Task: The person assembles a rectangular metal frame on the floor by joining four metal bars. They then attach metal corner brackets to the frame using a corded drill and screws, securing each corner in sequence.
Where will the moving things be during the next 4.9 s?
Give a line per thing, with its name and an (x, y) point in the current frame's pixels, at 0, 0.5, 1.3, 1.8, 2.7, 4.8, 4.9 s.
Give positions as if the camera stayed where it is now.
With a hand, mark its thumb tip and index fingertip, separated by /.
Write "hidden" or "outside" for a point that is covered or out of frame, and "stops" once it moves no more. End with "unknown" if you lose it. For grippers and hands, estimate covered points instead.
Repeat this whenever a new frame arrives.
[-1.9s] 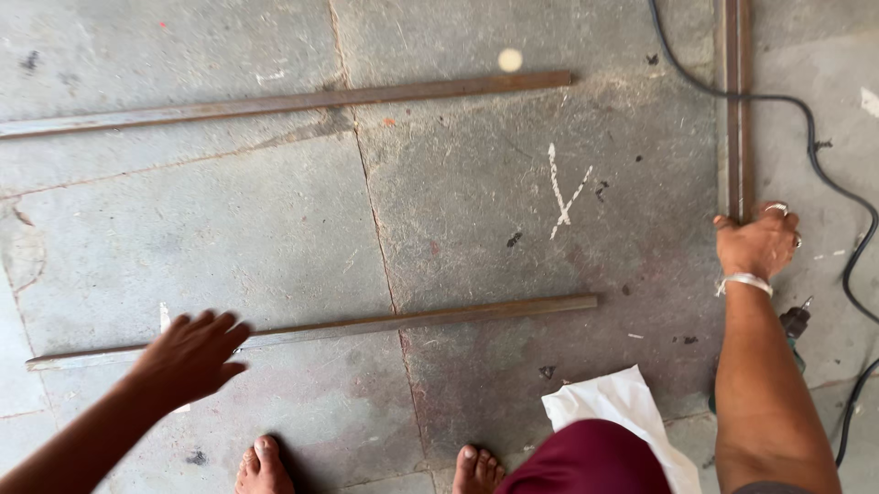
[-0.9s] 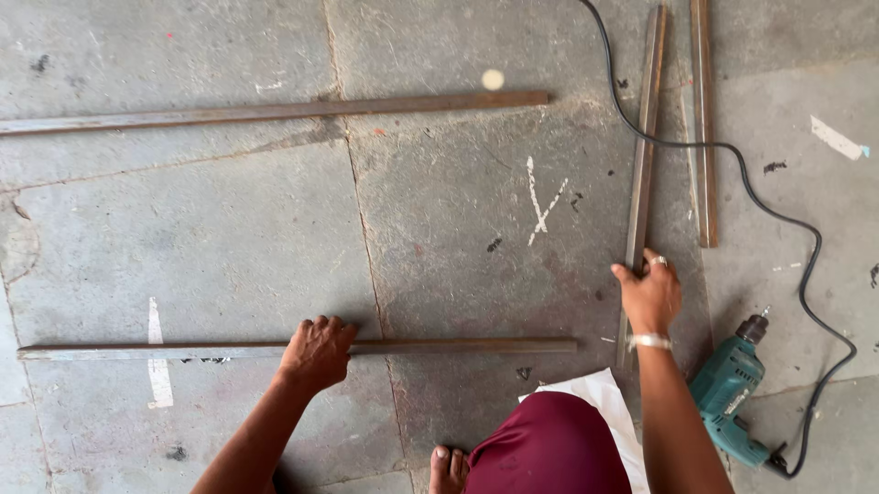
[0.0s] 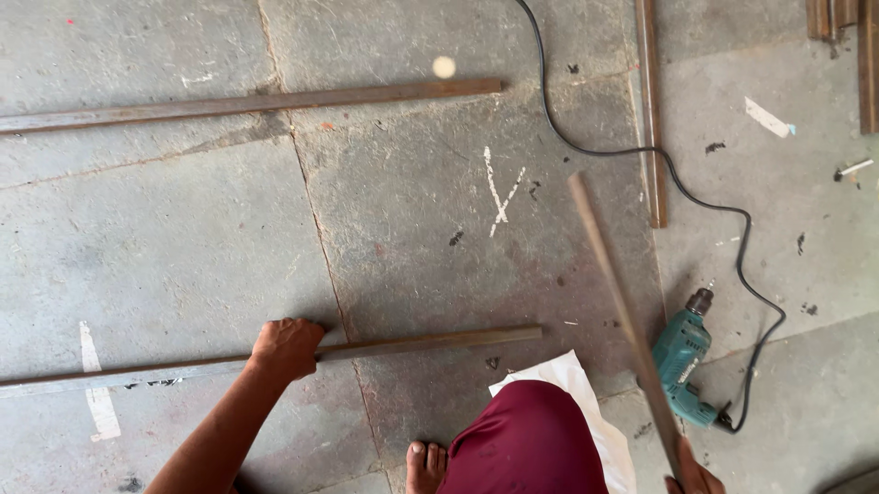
long square steel bar: (255, 362) (256, 363) (261, 370) (275, 393) (271, 439) (329, 399) (332, 398)
short square steel bar: (639, 343) (808, 351) (762, 243) (535, 287) (512, 191) (504, 188) (504, 188)
left hand: (299, 357)/(305, 350) (302, 357)/(304, 352) (304, 371)/(304, 365) (307, 386)/(301, 386) (308, 442)/(307, 431) (16, 442)/outside (27, 442)/outside
right hand: (667, 439)/(687, 415) (707, 416)/(729, 394) (649, 283)/(683, 266) (578, 415)/(584, 378) (514, 259)/(531, 229) unknown

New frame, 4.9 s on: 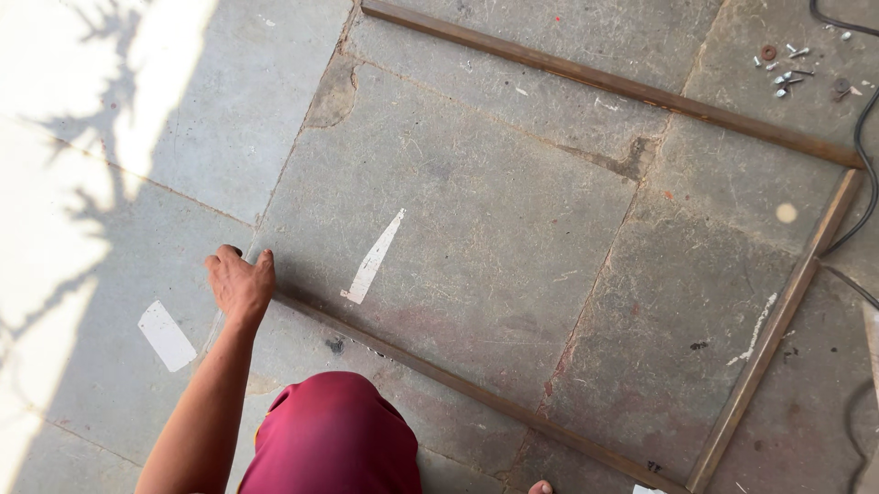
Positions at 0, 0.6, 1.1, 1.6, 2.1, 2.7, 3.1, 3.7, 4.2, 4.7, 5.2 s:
long square steel bar: (460, 384) (440, 379) (463, 376) (470, 375) (469, 388) (483, 401) (485, 400) (495, 382) (500, 395) (500, 403) (423, 409)
short square steel bar: hidden hidden (528, 222) (362, 201) (339, 180) (321, 176) (307, 177) stops
left hand: (266, 254)/(232, 255) (245, 261)/(225, 264) (248, 270)/(236, 267) (253, 280)/(241, 271) (254, 317)/(245, 306) (270, 322)/(252, 311) (265, 324)/(250, 311) (244, 321)/(246, 312) (257, 314)/(254, 311) (269, 312)/(255, 305) (356, 416)/(351, 409)

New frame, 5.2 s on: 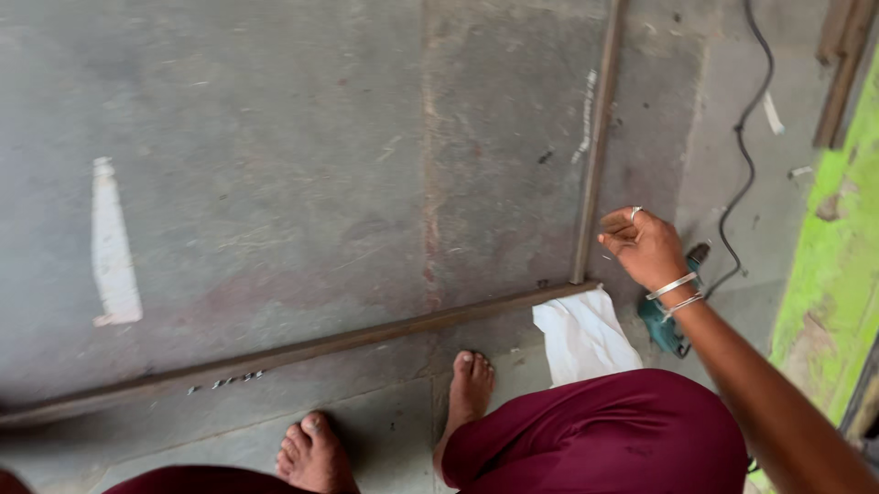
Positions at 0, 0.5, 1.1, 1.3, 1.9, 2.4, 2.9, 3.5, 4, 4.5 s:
long square steel bar: (323, 346) (323, 346) (329, 350) (333, 349) (338, 346) (343, 346) (333, 345) (368, 338) stops
short square steel bar: (602, 117) (602, 117) (602, 117) (603, 127) (606, 133) (606, 129) (610, 91) (600, 101) stops
white bag: (586, 339) (557, 357) (583, 341) stops
left hand: (243, 418)/(233, 416) (288, 408)/(292, 420) (287, 423)/(288, 438) (285, 424)/(285, 442) (286, 427)/(284, 439) (290, 430)/(291, 433) (436, 361)/(441, 363) (422, 333)/(433, 326) (269, 238)/(230, 198) (642, 160)/(617, 138)
right hand: (595, 243)/(596, 226) (585, 328)/(585, 315) (575, 283)/(588, 280) (577, 280)/(592, 268) (582, 282)/(589, 266) (578, 282)/(589, 274) (570, 279)/(587, 265) (595, 210)/(619, 200) (588, 150)/(651, 140) (575, 177)/(639, 158)

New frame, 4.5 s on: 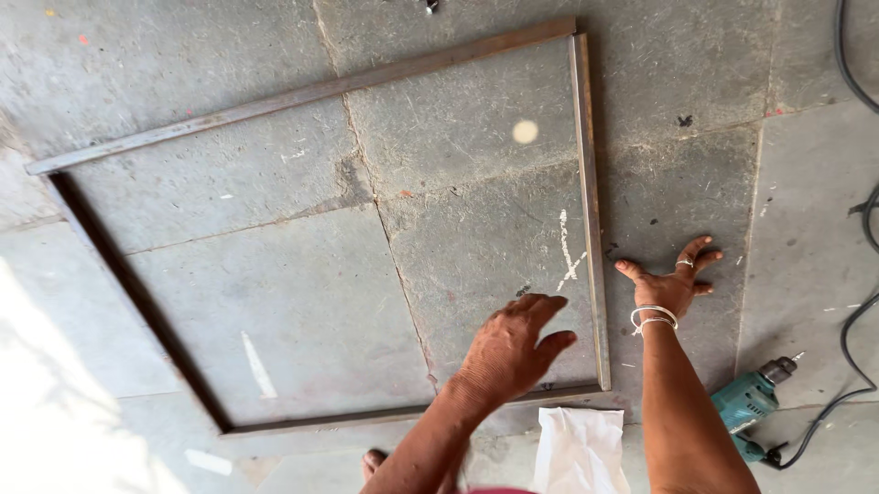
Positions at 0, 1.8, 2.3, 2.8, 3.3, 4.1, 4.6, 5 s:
teal corded drill: (739, 408) (686, 208) (686, 179) stops
white bag: (581, 453) (581, 453) (581, 453) (579, 481) (707, 423) outside (471, 45) outside
left hand: (566, 339)/(557, 304) outside outside outside (557, 180)/(563, 156) outside (500, 0)/(474, 14) outside
right hand: (614, 263)/(711, 235) (645, 211)/(709, 211) (656, 398)/(692, 413) (308, 194)/(296, 197) (539, 313)/(553, 312) (527, 47)/(565, 6) (432, 55)/(456, 34) (460, 64)/(484, 43)

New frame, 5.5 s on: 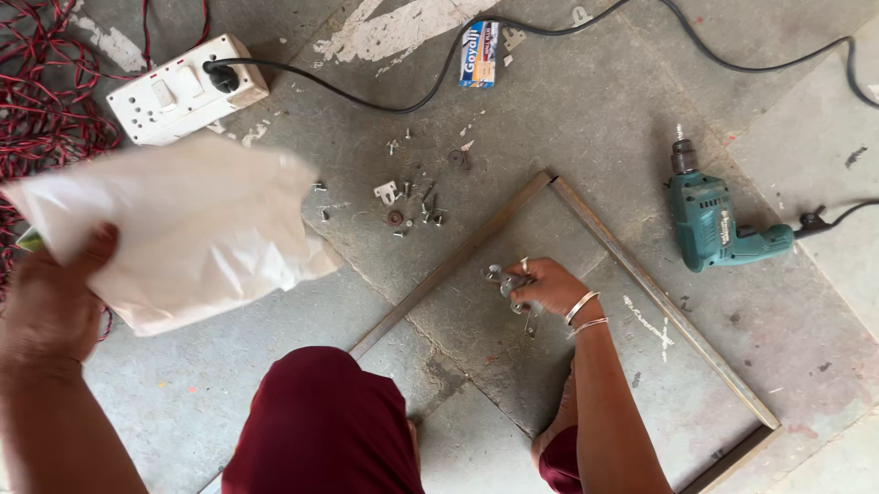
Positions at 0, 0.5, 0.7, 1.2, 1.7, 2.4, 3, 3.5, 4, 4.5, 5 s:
white bag: (185, 233) (189, 248) (172, 253) (196, 325) (208, 256) (176, 315) (174, 348) stops
green plastic container: (30, 242) (30, 242) (30, 242) (30, 242) (30, 242) (30, 242) (30, 242) (30, 242) (30, 242) (102, 246) (299, 206)
bunch of metal corner brackets: (511, 291) (458, 306) stops
left hand: (103, 229)/(109, 211) (182, 221)/(103, 204) (291, 237)/(259, 182) (256, 320)/(261, 290) (190, 273)/(183, 228) (191, 333)/(114, 299) (493, 236)/(469, 216) (514, 257)/(508, 253) (165, 151)/(132, 151) (150, 257)/(64, 260) (285, 238)/(299, 194)
right hand: (508, 297)/(496, 280) (509, 281)/(495, 258) (499, 258)/(494, 233) (502, 245)/(499, 228) (514, 222)/(516, 202) (456, 223)/(451, 203) (532, 207)/(532, 188) (703, 289)/(727, 222) unknown

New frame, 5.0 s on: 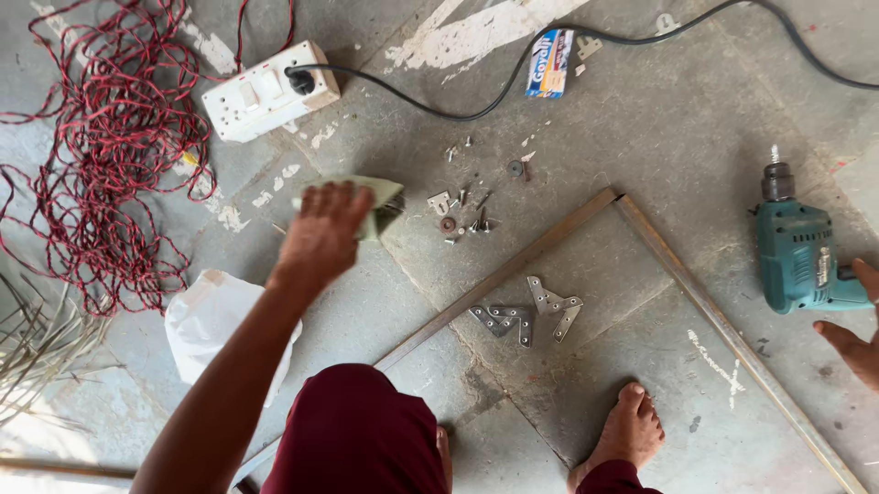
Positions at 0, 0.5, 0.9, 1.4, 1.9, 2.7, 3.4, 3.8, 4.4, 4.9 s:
long square steel bar: (423, 333) (423, 333) (423, 333) (423, 333) (423, 333) (423, 333) (423, 333) (423, 333) (440, 320) (442, 318)
green plastic container: (357, 206) (371, 196) (371, 195) (289, 234) (297, 239) stops
L-shaped metal corner bracket: (545, 296) (545, 296) (545, 296) (545, 296) (545, 299) (639, 248) (670, 229) (621, 202) stops
bunch of small silver screws: (391, 206) (433, 213) (437, 220) stops
left hand: (341, 235)/(358, 194) (367, 216)/(391, 184) (363, 215)/(378, 185) (310, 259)/(261, 235) (312, 254)/(258, 220) (607, 244)/(605, 250) (598, 234)/(596, 241) (559, 237)/(556, 212) (583, 226)/(578, 204) (581, 225)/(577, 204)
right hand: (802, 313)/(845, 251) (807, 326)/(847, 266) (807, 326)/(840, 270) (751, 283)/(757, 269) (560, 331)/(547, 311) (623, 261)/(633, 236) (663, 237)/(657, 224) (619, 204)/(619, 189) (614, 212)/(627, 189) (611, 231)/(624, 211)

